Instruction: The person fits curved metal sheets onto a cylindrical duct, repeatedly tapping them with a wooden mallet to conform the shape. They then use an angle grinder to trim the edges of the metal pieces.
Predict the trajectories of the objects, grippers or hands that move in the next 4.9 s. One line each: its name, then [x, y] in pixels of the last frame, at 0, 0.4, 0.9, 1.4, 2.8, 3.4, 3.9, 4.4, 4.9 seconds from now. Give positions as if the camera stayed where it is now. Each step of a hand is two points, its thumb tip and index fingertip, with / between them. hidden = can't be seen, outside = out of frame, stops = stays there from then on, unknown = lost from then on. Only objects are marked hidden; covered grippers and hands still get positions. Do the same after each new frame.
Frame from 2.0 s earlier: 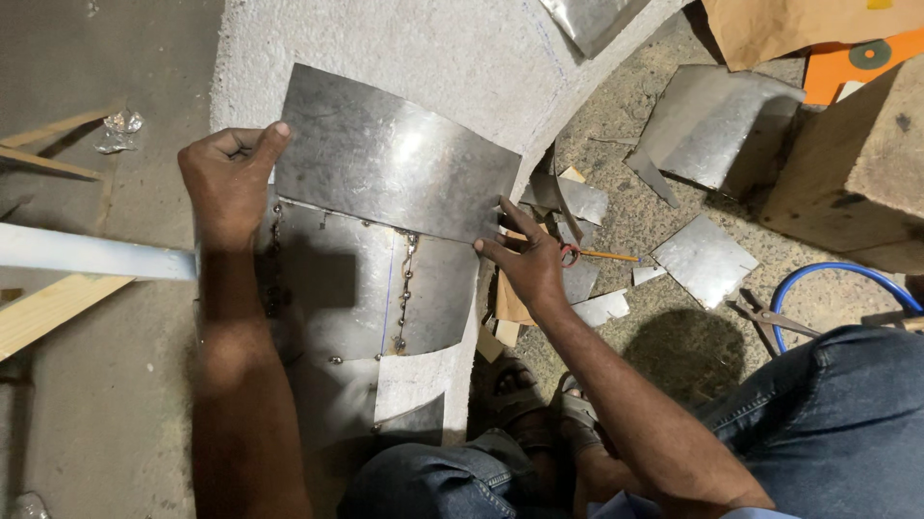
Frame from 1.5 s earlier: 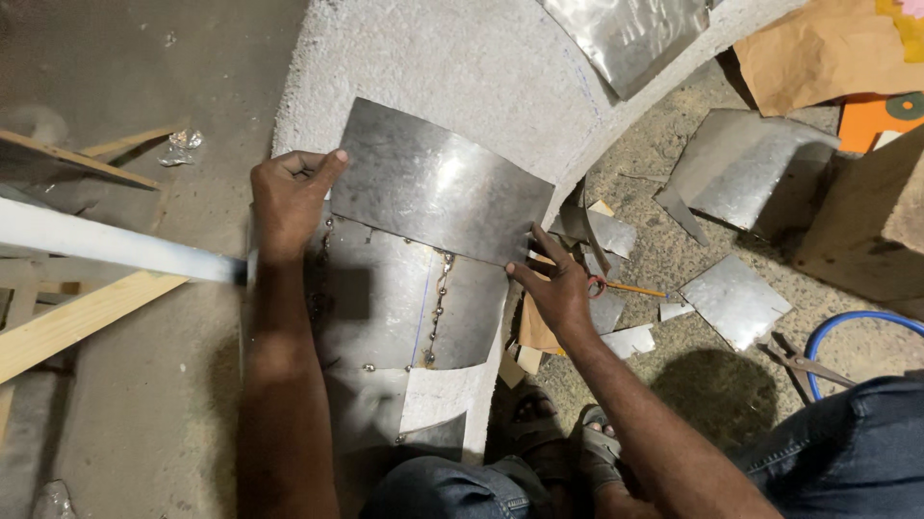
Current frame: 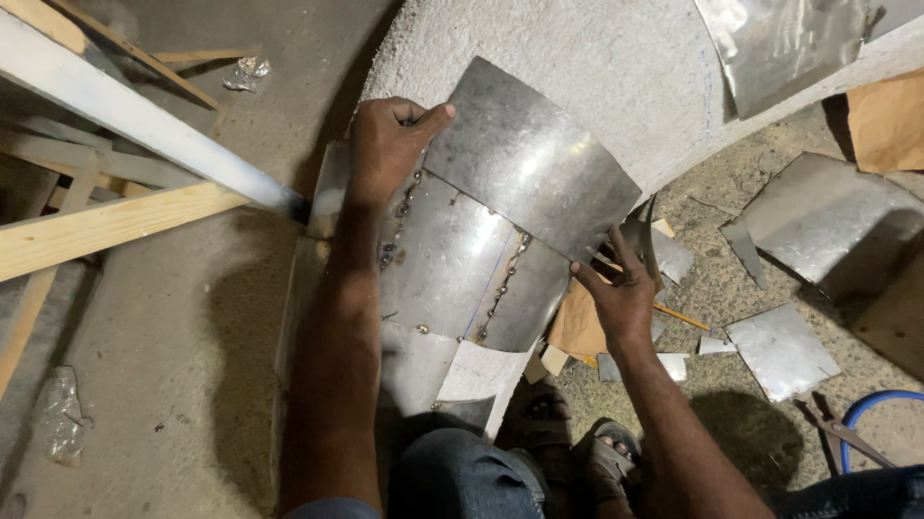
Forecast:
curved rectangular steel sheet: [531, 159] [529, 159] [526, 159] [524, 164] [517, 172] [528, 161] [533, 153] stops
left hand: [449, 111]/[424, 148] [449, 110]/[420, 149] [445, 112]/[423, 147] [435, 116]/[412, 143] [420, 117]/[402, 141] [444, 108]/[420, 135] [462, 105]/[441, 129] stops
right hand: [574, 270]/[609, 227] [575, 271]/[610, 227] [574, 273]/[610, 229] [565, 273]/[604, 231] [555, 273]/[599, 231] [571, 267]/[611, 225] [588, 263]/[625, 223] stops

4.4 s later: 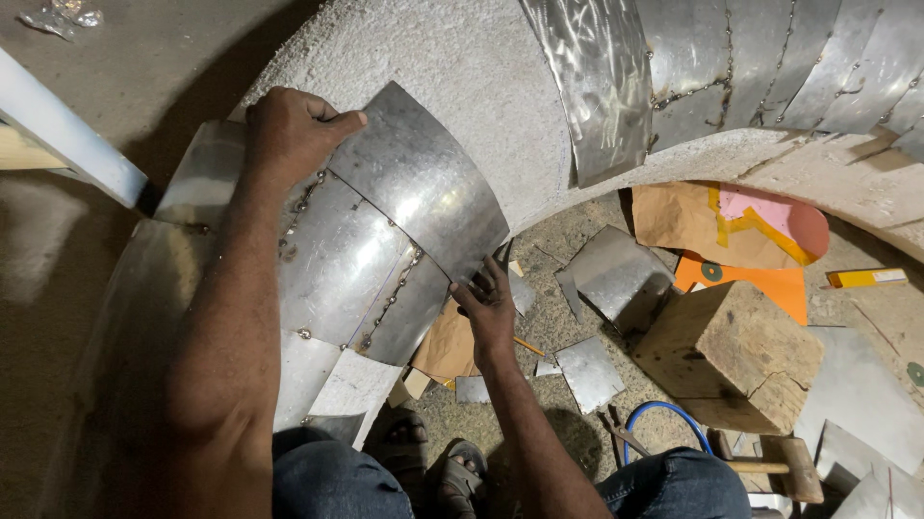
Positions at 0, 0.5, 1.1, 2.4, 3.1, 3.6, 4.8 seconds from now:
curved rectangular steel sheet: [419, 182] [419, 183] [418, 181] [422, 182] [422, 183] [420, 184] [615, 362]
left hand: [362, 121]/[335, 139] [361, 123]/[333, 143] [361, 122]/[334, 136] [360, 125]/[336, 143] [357, 124]/[329, 148] [354, 123]/[328, 149] [570, 248]/[548, 255]
right hand: [455, 288]/[486, 258] [455, 287]/[487, 258] [459, 291]/[487, 259] [458, 292]/[477, 263] [455, 287]/[477, 259] [455, 286]/[477, 258] [641, 495]/[632, 453]

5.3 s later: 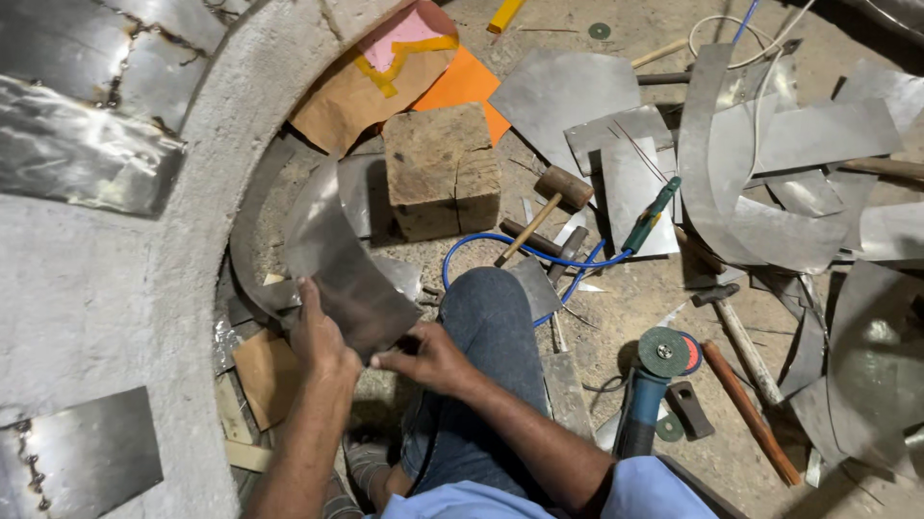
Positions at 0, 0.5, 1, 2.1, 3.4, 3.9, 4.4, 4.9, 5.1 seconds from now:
curved rectangular steel sheet: [346, 271] [375, 202] [415, 201] [413, 215] [421, 227] [420, 221] [414, 216] [409, 216] [409, 205]
wooden mallet: [550, 206] [551, 205] [567, 208] [694, 215] [530, 175] [510, 136] outside [529, 155] [556, 80]
left hand: [306, 282]/[325, 282] [356, 214]/[366, 235] [399, 221]/[400, 235] [406, 227]/[415, 238] [418, 238]/[419, 248] [424, 237]/[428, 246] [417, 231]/[420, 235] [410, 223]/[408, 235] [405, 211]/[404, 224]
right hand: [382, 356]/[380, 334] [509, 249]/[526, 228] [516, 208]/[532, 209] [537, 193]/[519, 194] [526, 205]/[530, 228] [494, 172]/[497, 178] [542, 93]/[538, 105] [516, 195]/[521, 219] [529, 159]/[527, 174]

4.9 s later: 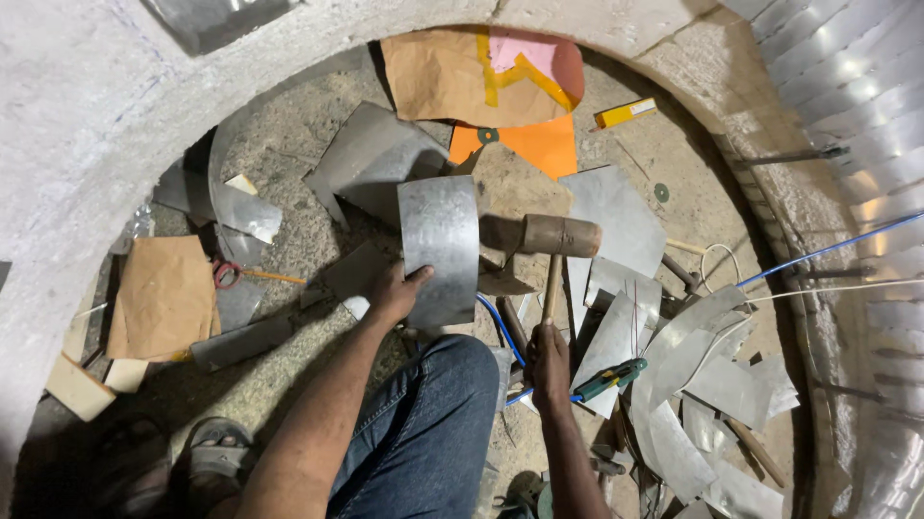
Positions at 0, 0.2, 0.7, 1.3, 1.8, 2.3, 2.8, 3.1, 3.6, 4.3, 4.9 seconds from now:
curved rectangular steel sheet: [439, 249] [446, 239] [441, 246] [445, 250] [414, 251] [148, 93] outside outside outside outside outside
wooden mallet: [556, 259] [634, 235] [588, 248] [667, 308] [519, 233] [511, 217] stops
left hand: [439, 262]/[420, 261] [443, 246]/[424, 248] [437, 244]/[431, 249] [445, 275]/[435, 271] [404, 256]/[407, 251] [133, 161]/[139, 184] outside outside outside outside outside
right hand: [551, 317]/[538, 337] [608, 323]/[590, 327] [567, 314]/[555, 329] [595, 318]/[593, 306] [516, 300]/[526, 298] [307, 308]/[319, 256] [17, 227]/[74, 182] outside/[80, 179] outside/[77, 167] outside/[85, 176] outside/[80, 180]

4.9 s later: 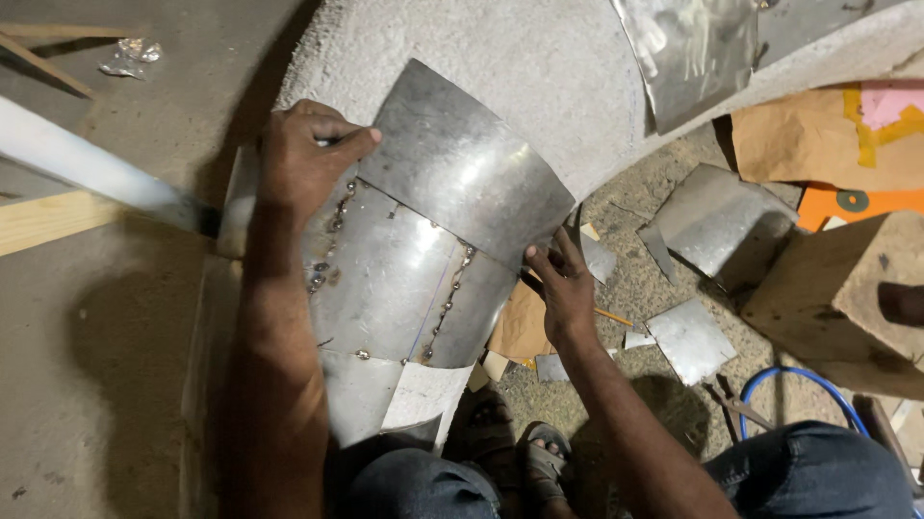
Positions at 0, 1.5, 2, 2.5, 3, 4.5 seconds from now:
left hand: [375, 139]/[359, 138] [362, 147]/[353, 145] [366, 142]/[351, 141] [344, 104]/[339, 100] [358, 122]/[358, 116] [375, 133]/[368, 125]

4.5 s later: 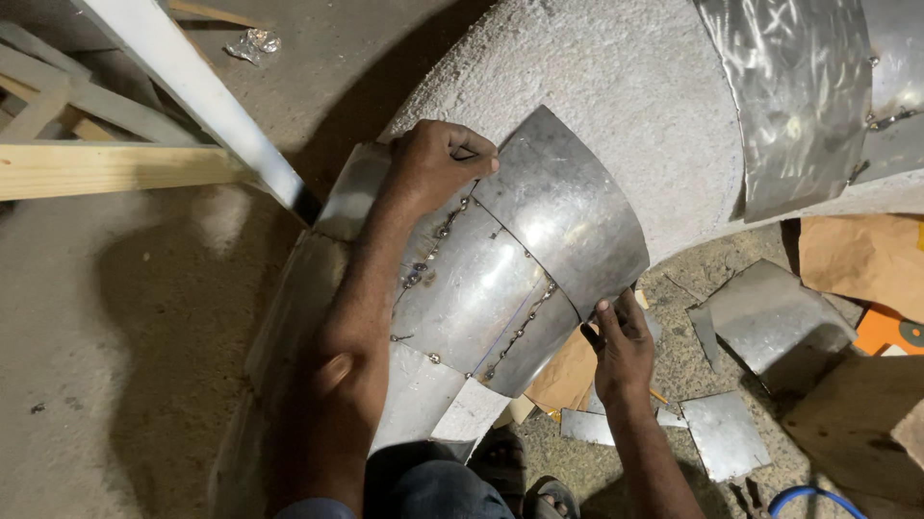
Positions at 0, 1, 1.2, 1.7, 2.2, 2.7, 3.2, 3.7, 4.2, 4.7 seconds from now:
left hand: [495, 164]/[489, 156] [489, 172]/[485, 162] [488, 175]/[481, 167] [487, 174]/[480, 165] [488, 152]/[486, 150] [498, 166]/[490, 141] [496, 165]/[490, 141] [495, 164]/[488, 140] [475, 127]/[481, 126] [487, 131]/[493, 130]

